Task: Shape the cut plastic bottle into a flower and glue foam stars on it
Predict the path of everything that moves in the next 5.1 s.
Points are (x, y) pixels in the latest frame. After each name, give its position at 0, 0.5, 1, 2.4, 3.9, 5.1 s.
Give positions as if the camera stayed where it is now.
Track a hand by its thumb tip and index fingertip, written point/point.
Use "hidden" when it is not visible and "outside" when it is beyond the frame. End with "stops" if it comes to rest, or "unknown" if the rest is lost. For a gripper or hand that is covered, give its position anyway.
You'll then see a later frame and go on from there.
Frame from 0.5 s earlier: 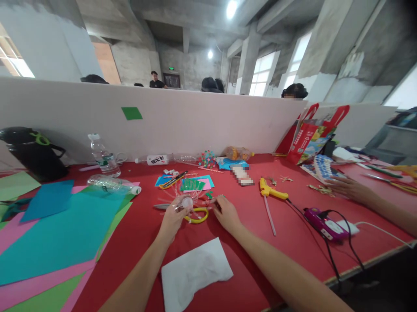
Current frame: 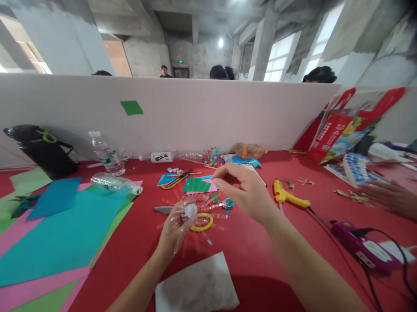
right hand: (215, 180)/(215, 186) (212, 197)/(214, 200) (208, 207)/(209, 207) (199, 208)/(201, 192) (198, 207)/(199, 212) (203, 198)/(202, 204)

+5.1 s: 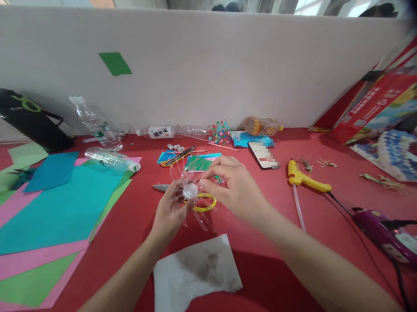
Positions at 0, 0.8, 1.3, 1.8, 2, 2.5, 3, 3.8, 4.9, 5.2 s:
left hand: (198, 199)/(189, 185) (198, 196)/(190, 185) (196, 196)/(188, 185) (196, 195)/(187, 186) (196, 194)/(188, 185) (199, 195)/(190, 187) (198, 199)/(190, 189) (195, 198)/(184, 187) (193, 198)/(184, 188) (191, 196)/(181, 186)
right hand: (203, 179)/(202, 186) (226, 164)/(227, 172) (222, 171)/(222, 180) (219, 172)/(214, 174) (231, 161)/(223, 168) (223, 169)/(217, 173) (207, 180)/(208, 180) (203, 184)/(202, 190) (196, 192)/(201, 197) (198, 202)/(200, 205)

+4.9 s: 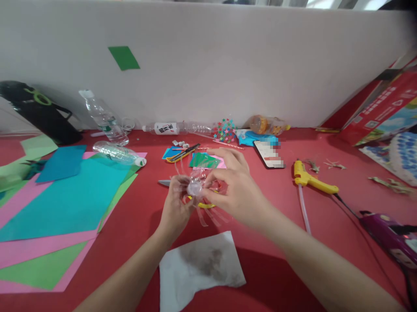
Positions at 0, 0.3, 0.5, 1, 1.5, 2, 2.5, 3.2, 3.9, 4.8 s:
left hand: (199, 194)/(190, 184) (196, 192)/(187, 182) (198, 193)/(189, 183) (199, 193)/(198, 181) (201, 195)/(199, 183) (200, 195)/(198, 181) (202, 196)/(194, 181) (204, 194)/(197, 181) (205, 197)/(199, 185) (197, 196)/(191, 185)
right hand: (203, 188)/(207, 193) (204, 197)/(206, 201) (209, 188)/(207, 194) (207, 191)/(207, 197) (208, 186)/(207, 194) (207, 186)/(206, 189) (230, 162)/(229, 165) (223, 176)/(210, 172) (219, 176)/(215, 180) (207, 187)/(208, 189)

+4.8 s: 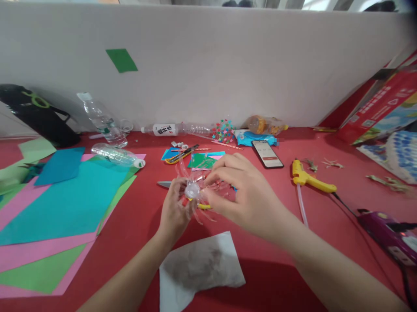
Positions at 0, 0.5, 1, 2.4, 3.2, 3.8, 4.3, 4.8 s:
clear plastic bottle top cut into petal strips: (192, 191) (185, 189) (183, 189) (179, 190) (190, 192) stops
right hand: (206, 188)/(206, 190) (200, 196)/(197, 204) (209, 182)/(208, 189) (212, 192)/(207, 202) (205, 190)/(203, 196) (209, 187)/(205, 193) (207, 190)/(206, 198) (205, 186)/(205, 194)

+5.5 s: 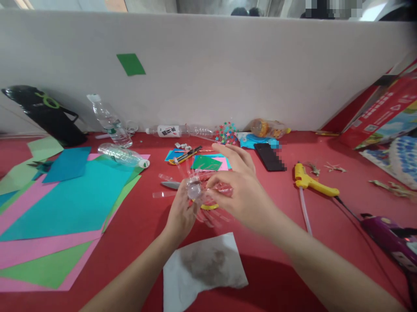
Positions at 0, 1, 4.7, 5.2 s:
left hand: (200, 193)/(196, 183) (202, 192)/(200, 179) (204, 201)/(198, 188) (204, 196)/(195, 188)
right hand: (212, 186)/(212, 193) (237, 166)/(231, 171) (207, 192)/(211, 202) (208, 196)/(204, 199)

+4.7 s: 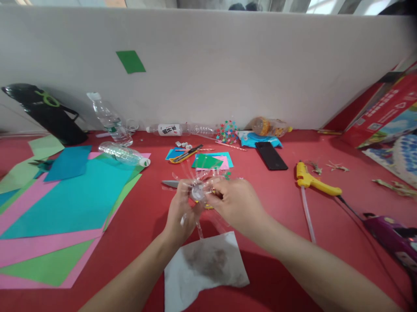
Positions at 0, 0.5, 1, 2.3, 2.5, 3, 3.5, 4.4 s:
left hand: (205, 199)/(199, 186) (205, 194)/(195, 187) (207, 193)/(195, 182) (210, 192)/(197, 179) (207, 191)/(194, 179) (208, 192)/(197, 180) (209, 193)/(201, 180) (207, 193)/(204, 179)
right hand: (208, 191)/(212, 201) (209, 195)/(205, 198) (234, 173)/(233, 174) (223, 204)/(221, 211) (227, 206)/(230, 215) (242, 186)/(236, 195) (237, 174)/(229, 181) (230, 175)/(223, 179)

